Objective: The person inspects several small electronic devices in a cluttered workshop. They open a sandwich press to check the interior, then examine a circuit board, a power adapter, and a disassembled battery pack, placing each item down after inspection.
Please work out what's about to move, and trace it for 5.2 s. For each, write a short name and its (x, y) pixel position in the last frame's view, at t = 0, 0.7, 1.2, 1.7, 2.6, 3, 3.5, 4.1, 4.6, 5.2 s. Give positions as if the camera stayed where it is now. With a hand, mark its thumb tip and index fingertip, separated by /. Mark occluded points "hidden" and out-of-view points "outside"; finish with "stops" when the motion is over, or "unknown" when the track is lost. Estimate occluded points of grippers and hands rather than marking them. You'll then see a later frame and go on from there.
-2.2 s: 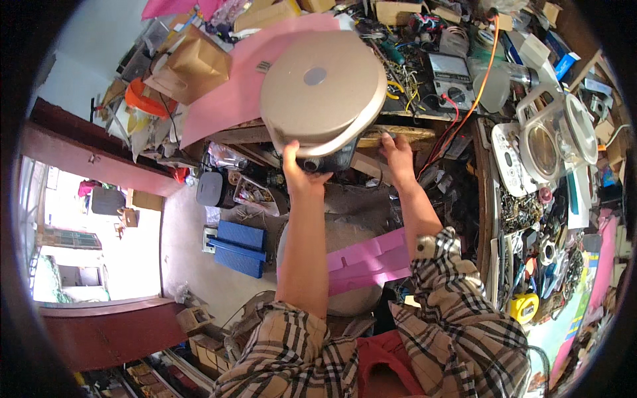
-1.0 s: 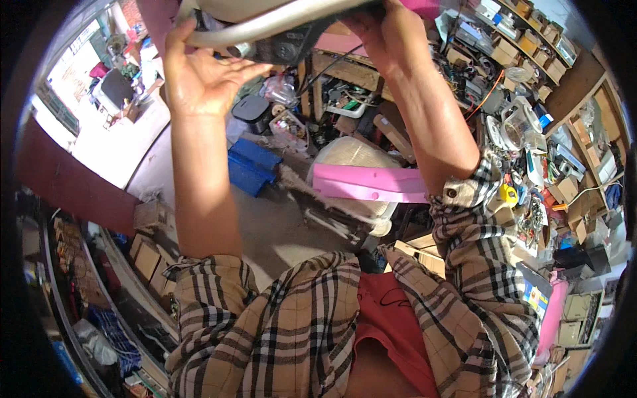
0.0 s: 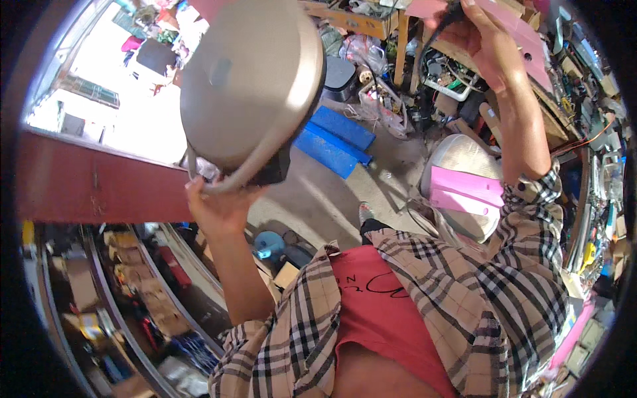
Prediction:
beige rice cooker: (253, 92) (282, 150) (246, 93) (276, 68) (305, 41) (331, 30) (337, 19) (342, 24) (337, 28) (341, 30)
black power cord: (430, 42) (174, 66) (252, 88) (270, 51) (308, 29) (340, 27) (346, 17) (349, 22) (331, 32) (328, 38)
left hand: (197, 180)/(218, 159) (251, 165)/(239, 172) (218, 110)/(221, 108) (244, 83)/(247, 82) (275, 42)/(282, 36) (302, 29)/(305, 25) (312, 21)/(315, 14) (316, 23)/(321, 23) (308, 28)/(314, 32) (307, 29)/(310, 34)
right hand: outside (149, 39)/(154, 48) (236, 61)/(245, 58) (227, 62)/(232, 56) (254, 25)/(262, 19) (284, 24)/(288, 21) (292, 16)/(296, 14) (304, 22)/(304, 23) (338, 26)/(340, 27) (380, 52)/(381, 63)

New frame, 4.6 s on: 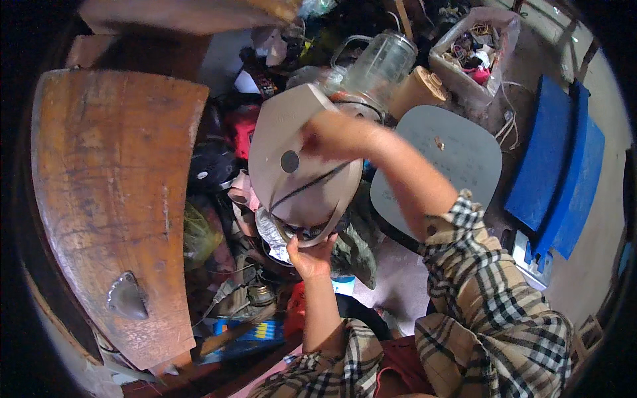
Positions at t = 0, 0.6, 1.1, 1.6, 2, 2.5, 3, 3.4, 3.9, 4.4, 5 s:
black power cord: (317, 181) (331, 194) stops
clear glass blender jug: (380, 68) (380, 68) (379, 64) (388, 53) (390, 36) (369, 27) (356, 33) (346, 31) (350, 40) (333, 52) (320, 47)
right hand: (307, 153)/(310, 150) (386, 74)/(406, 82) (372, 96)/(404, 74) (407, 67)/(416, 71) (415, 53)/(414, 59) (408, 52)/(397, 50) (417, 56)/(405, 58) (391, 59)/(379, 62) (367, 63)/(358, 56) (358, 70)/(357, 60) (352, 66)/(338, 63)

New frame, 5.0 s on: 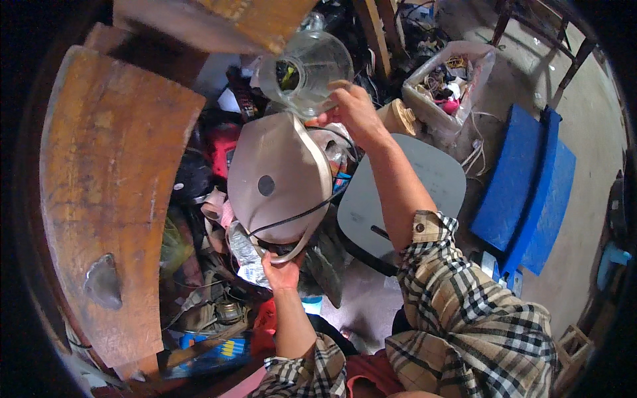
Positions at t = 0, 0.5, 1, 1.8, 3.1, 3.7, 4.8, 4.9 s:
beige rice cooker: (280, 181) (280, 184) (280, 183) (281, 184) (279, 181) (279, 181) (258, 210) (257, 213)
clear glass blender jug: (307, 73) (278, 87) (276, 84) (279, 90) (311, 78) (375, 62) (365, 78) (364, 79)
left hand: (265, 252)/(275, 243) (267, 250)/(277, 252) (268, 251)/(276, 240) (267, 251)/(279, 240) (267, 251)/(277, 240) (271, 250)/(278, 244) (247, 282)/(256, 265) (247, 284)/(254, 267)
right hand: (333, 93)/(320, 89) (337, 106)/(328, 107) (338, 101)/(323, 104) (311, 104)/(302, 94) (337, 93)/(326, 96) (394, 73)/(383, 77) (378, 92)/(374, 96) (380, 91)/(377, 96)

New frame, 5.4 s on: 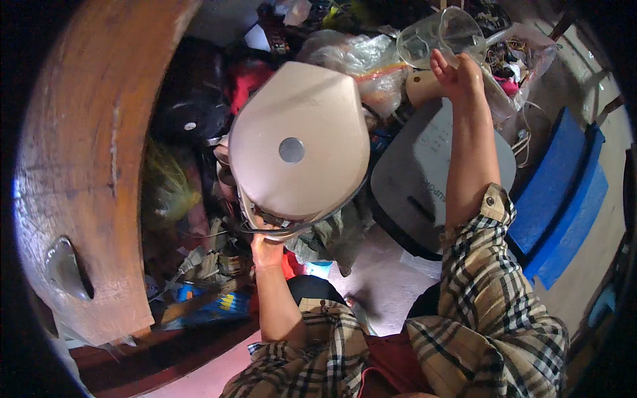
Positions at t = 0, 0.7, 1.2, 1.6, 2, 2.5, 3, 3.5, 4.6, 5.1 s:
beige rice cooker: (299, 144) (311, 140) (314, 139) stops
clear glass blender jug: (440, 40) (453, 46) stops
left hand: (261, 230)/(260, 215) (274, 211)/(273, 214) (282, 210)/(281, 221) (264, 217)/(279, 219) (288, 252)/(287, 247) (310, 226)/(315, 225) (272, 67)/(269, 70) (278, 62)/(274, 73) (277, 70)/(277, 74) (271, 74)/(270, 78)
right hand: (457, 54)/(454, 54) (429, 43)/(408, 51) (347, 86)/(359, 64) (349, 84)/(364, 73) (369, 74)/(378, 69) (394, 95)/(400, 89) (389, 100)/(397, 99) (391, 111)/(396, 114) (391, 116)/(397, 119) (390, 116)/(397, 119)

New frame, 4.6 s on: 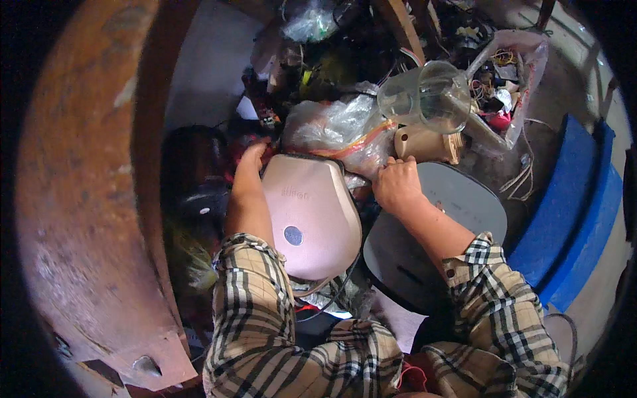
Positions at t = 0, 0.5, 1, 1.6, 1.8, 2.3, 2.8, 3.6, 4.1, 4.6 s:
long circuit board: (261, 101) (261, 101) (264, 90) (305, 145) (369, 158) (378, 156) (416, 164) (384, 167) (382, 166) (384, 176)
left hand: (284, 129)/(285, 132) (279, 132)/(280, 134) (239, 109)/(242, 107) (291, 221)/(301, 215) (342, 229)/(353, 225) (373, 243)/(372, 235) (406, 279)/(390, 255) (387, 249)/(382, 225) (387, 250)/(392, 224) (393, 253)/(397, 235)
right hand: (390, 174)/(398, 173) (389, 176)/(398, 175) (390, 176)/(398, 174) (386, 142)/(387, 143) (395, 112)/(375, 126) (380, 152)/(376, 147) (446, 116)/(377, 135) (399, 124)/(376, 141) (410, 129)/(397, 138) (407, 140)/(399, 143)

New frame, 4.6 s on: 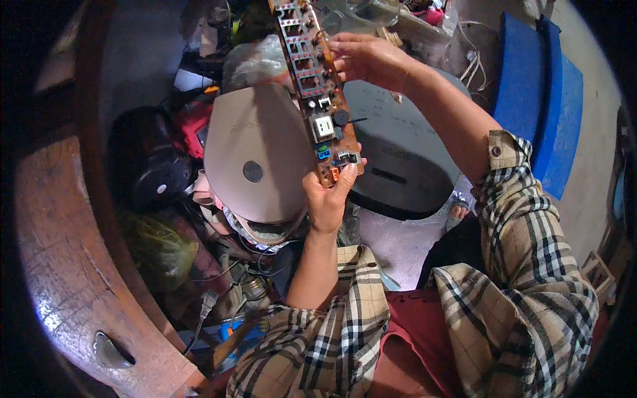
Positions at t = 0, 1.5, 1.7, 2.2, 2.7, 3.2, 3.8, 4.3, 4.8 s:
long circuit board: (315, 78) (301, 75) (291, 90) (289, 88) (301, 80) (451, 42) (454, 63) (318, 119) (304, 121)
left hand: (353, 165)/(351, 146) (338, 158)/(332, 136) (330, 157)/(327, 145) (337, 158)/(329, 146) (369, 162)/(347, 157) (333, 161)/(325, 153) (384, 151)/(374, 130) (332, 129)/(334, 115) (281, 122)/(286, 111)
right hand: (331, 43)/(325, 51) (328, 106)/(311, 55) (327, 127)/(304, 69) (333, 132)/(305, 72) (311, 135)/(313, 87) (460, 87)/(461, 45) (482, 131)/(482, 79) (398, 145)/(392, 74) (404, 161)/(391, 152)

